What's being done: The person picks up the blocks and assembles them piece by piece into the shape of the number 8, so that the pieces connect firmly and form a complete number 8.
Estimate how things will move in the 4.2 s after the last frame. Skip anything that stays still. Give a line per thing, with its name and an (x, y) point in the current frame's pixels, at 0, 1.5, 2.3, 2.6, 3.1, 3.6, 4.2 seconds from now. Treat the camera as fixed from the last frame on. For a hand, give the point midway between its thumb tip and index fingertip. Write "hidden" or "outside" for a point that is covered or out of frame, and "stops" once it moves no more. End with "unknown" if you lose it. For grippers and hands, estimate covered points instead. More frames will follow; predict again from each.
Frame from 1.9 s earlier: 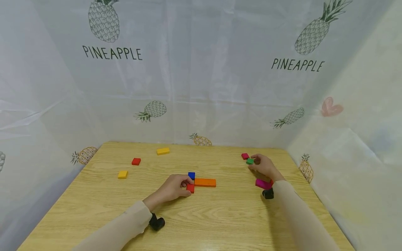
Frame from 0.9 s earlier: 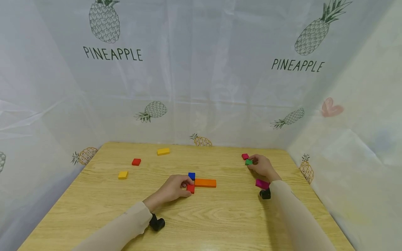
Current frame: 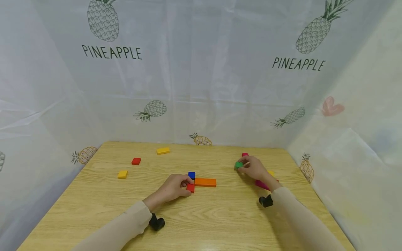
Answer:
green square block: (239, 165) (220, 174) stops
right hand: (241, 168) (221, 178) stops

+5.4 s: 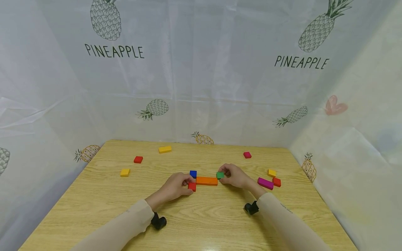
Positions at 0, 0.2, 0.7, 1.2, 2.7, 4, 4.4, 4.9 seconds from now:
right hand: (221, 179) (221, 180) (221, 179) (221, 179) (230, 170) (248, 156) stops

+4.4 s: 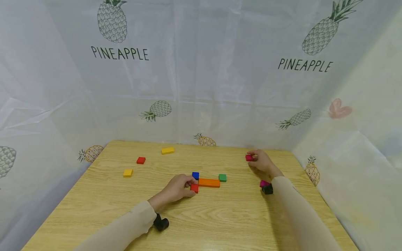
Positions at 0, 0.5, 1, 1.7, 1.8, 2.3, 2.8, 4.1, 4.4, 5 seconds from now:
pink square block: (249, 158) (248, 159) (246, 161) (238, 170) (236, 172) (231, 183) (227, 189) (224, 190) stops
right hand: (250, 159) (250, 161) (247, 163) (239, 173) (238, 176) (232, 187) (227, 193) (225, 195) stops

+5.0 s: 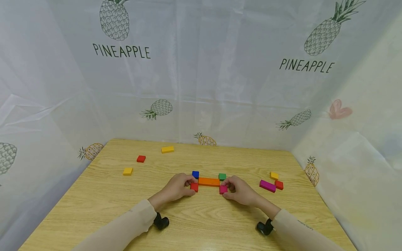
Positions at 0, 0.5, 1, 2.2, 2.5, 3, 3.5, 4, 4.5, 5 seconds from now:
right hand: (224, 194) (224, 194) (224, 194) (224, 194) (224, 194) (224, 194) (229, 191) (246, 181) (263, 174) (273, 174)

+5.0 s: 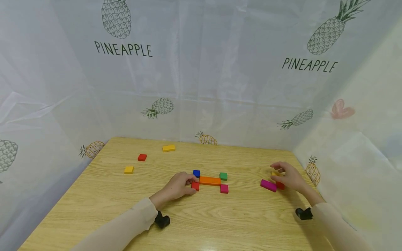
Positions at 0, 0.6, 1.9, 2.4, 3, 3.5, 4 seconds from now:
yellow square block: (275, 174) (275, 174) (270, 172) (254, 179) (238, 196) (229, 202) (227, 201)
right hand: (274, 174) (276, 178) (271, 174) (255, 183) (238, 200) (229, 206) (226, 206)

